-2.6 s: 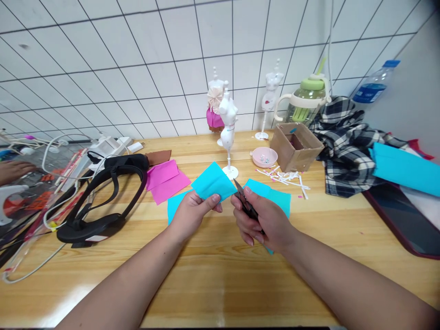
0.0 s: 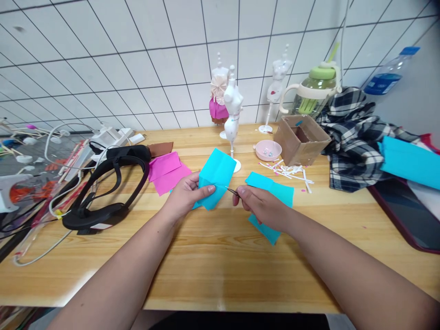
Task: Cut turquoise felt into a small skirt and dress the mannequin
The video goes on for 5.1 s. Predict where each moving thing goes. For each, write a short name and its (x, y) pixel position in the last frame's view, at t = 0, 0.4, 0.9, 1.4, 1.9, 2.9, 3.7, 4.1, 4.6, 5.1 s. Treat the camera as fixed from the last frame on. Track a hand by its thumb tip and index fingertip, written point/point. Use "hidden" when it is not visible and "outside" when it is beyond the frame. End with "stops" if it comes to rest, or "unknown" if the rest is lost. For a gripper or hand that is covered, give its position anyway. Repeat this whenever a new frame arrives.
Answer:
folded turquoise felt piece: (217, 179) (218, 180) (219, 179) (220, 180) (220, 181) (220, 184) (219, 183) (224, 185) stops
left hand: (216, 189)/(215, 183) (218, 189)/(217, 184) (219, 189)/(217, 185) (220, 189)/(218, 184) (222, 191)/(220, 182) (224, 192)/(222, 184) (224, 192)/(222, 181) (227, 195)/(225, 183) (229, 197)/(228, 185) (225, 191)/(223, 177)
right hand: (238, 187)/(235, 206) (234, 191)/(238, 208) (233, 191)/(240, 209) (233, 192)/(244, 208) (233, 193)/(240, 209) (231, 194)/(241, 210) (232, 193)/(237, 210) stops

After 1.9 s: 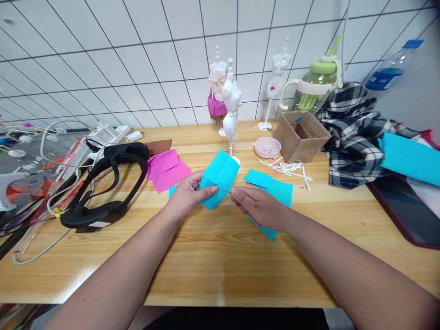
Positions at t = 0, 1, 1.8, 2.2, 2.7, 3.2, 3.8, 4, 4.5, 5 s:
folded turquoise felt piece: (219, 179) (218, 181) (218, 181) (222, 182) (223, 185) (225, 184) (225, 187) stops
left hand: (221, 189)/(219, 180) (222, 189)/(221, 181) (223, 189)/(221, 179) (225, 193)/(224, 180) (228, 195)/(227, 182) (223, 188)/(222, 174) (226, 192)/(226, 175) stops
right hand: (231, 190)/(239, 206) (230, 191)/(240, 207) (231, 191)/(236, 207) (230, 190)/(236, 207) (228, 193)/(236, 207) (229, 191)/(234, 206) (227, 191)/(232, 207) (228, 191)/(231, 206) (227, 192)/(226, 204) (227, 192)/(232, 207)

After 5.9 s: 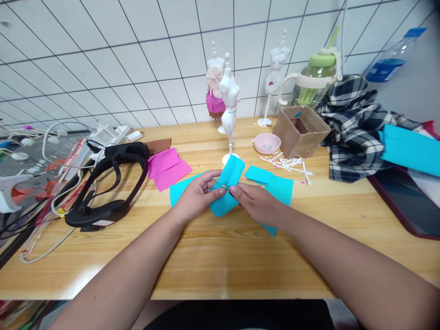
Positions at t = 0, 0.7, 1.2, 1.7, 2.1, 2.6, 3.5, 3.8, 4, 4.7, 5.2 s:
black thread snips: (230, 191) (226, 187) (225, 188) (258, 178) (265, 177) (261, 171) (249, 182) (250, 190) (258, 187) (253, 174) (253, 175)
folded turquoise felt piece: (226, 188) (225, 199) (225, 202) (208, 184) (202, 179) (185, 169) (164, 176) (157, 178) stops
long turquoise felt strip: (281, 190) (281, 190) (281, 190) (281, 190) (281, 190) (245, 197) (241, 203) (251, 223) (256, 228) (225, 213) (227, 201)
small turquoise felt rectangle: (258, 174) (258, 174) (258, 174) (258, 174) (256, 175) (240, 170) (181, 161) (170, 169) stops
small turquoise felt square: hidden hidden hidden (236, 178) (236, 178) (231, 178) (190, 170) (181, 171) stops
turquoise felt sheet: (178, 191) (178, 191) (178, 191) (173, 185) (191, 186) (148, 184) (138, 190) stops
left hand: (228, 191)/(226, 174) (229, 194)/(228, 173) (231, 195)/(230, 175) (213, 190)/(212, 171) (200, 189)/(200, 186) (197, 170)/(193, 153) (187, 165)/(183, 156) (226, 199)/(230, 172) (241, 224)/(248, 207) (231, 207)/(219, 205) (230, 197)/(218, 192)
right hand: (229, 187)/(234, 203) (227, 189)/(224, 198) (228, 190)/(228, 199) (245, 183)/(256, 188) (269, 187)/(265, 180) (248, 179)/(252, 181) (244, 192)/(236, 184) (243, 207)/(240, 201) (252, 204)/(250, 200) (244, 184)/(242, 181) (238, 190)/(252, 189)

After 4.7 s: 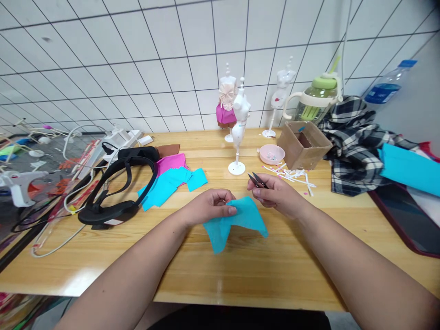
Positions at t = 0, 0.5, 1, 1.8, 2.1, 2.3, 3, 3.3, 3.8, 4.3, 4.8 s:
black thread snips: (260, 182) (260, 184) (273, 177) (255, 194) (251, 194) (252, 196) (250, 198) (251, 195) (253, 192) (250, 196) (246, 196)
long turquoise felt strip: (234, 218) (235, 207) (240, 205) (225, 192) (229, 196) (231, 194) (224, 196) (226, 194) stops
left hand: (239, 212)/(227, 210) (238, 204)/(225, 198) (233, 206)/(234, 206) (224, 189)/(228, 172) (226, 195)/(228, 171) (230, 196)/(231, 174) (229, 191)/(232, 180) (229, 191)/(232, 177) stops
right hand: (251, 192)/(249, 189) (246, 197)/(258, 196) (259, 194)/(269, 184) (252, 187)/(260, 203) (250, 186)/(257, 203) (249, 187)/(254, 204) (246, 189)/(254, 210) (249, 188)/(259, 207) (252, 186)/(262, 206) (249, 189)/(260, 209) (246, 191)/(258, 207)

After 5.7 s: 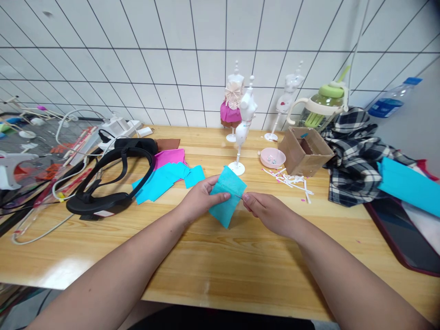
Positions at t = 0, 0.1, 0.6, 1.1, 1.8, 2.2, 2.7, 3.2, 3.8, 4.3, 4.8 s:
long turquoise felt strip: (228, 196) (228, 196) (227, 197) (228, 197) (230, 198) (230, 199) (229, 198) (231, 200) (231, 201) (230, 204) (231, 208)
left hand: (234, 196)/(234, 181) (234, 195)/(234, 180) (234, 196)/(234, 179) (236, 198)/(236, 180) (236, 200)/(237, 186) (237, 200)/(238, 187) (237, 199)/(238, 185) (239, 202)/(239, 188) (238, 204)/(240, 191) (235, 196)/(234, 176) (236, 199)/(234, 178)

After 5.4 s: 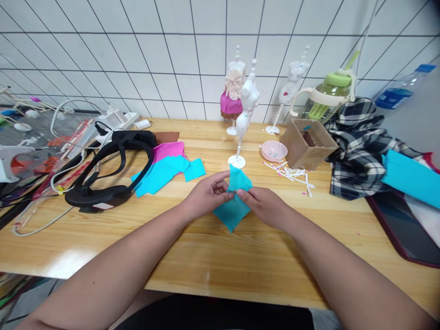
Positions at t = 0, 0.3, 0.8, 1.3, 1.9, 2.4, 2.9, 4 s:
black thread snips: (235, 192) (235, 192) (234, 193) (247, 198) (252, 191) (247, 197) stops
folded turquoise felt piece: (164, 170) (164, 170) (164, 170) (164, 170) (179, 163) (141, 181) (145, 177) hidden
long turquoise felt strip: (232, 205) (233, 207) (233, 208) (224, 220) (221, 169) stops
small turquoise felt rectangle: (180, 163) (180, 163) (180, 163) (180, 163) (182, 162) (191, 164) (199, 166) hidden
small turquoise felt square: (195, 170) (195, 170) (195, 170) (195, 170) (194, 168) (195, 176) (198, 173) (200, 162)
small turquoise felt cutout: hidden hidden hidden (243, 189) (237, 193) stops
turquoise felt sheet: (146, 180) (146, 180) (146, 180) (146, 180) (138, 179) (133, 184) (137, 181) hidden
pink felt pieces: (168, 150) (168, 150) (168, 150) (168, 150) (168, 150) (172, 152) (180, 151) hidden
left hand: (236, 196)/(235, 173) (236, 197)/(236, 174) (237, 200)/(238, 176) (230, 207)/(237, 193) (186, 163)/(186, 155) (186, 168)/(182, 170) (191, 172)/(188, 168) unknown
right hand: (236, 191)/(247, 207) (235, 191)/(249, 207) (235, 193)/(250, 208) (245, 196)/(254, 210) (247, 193)/(247, 192) (245, 201)/(244, 196) stops

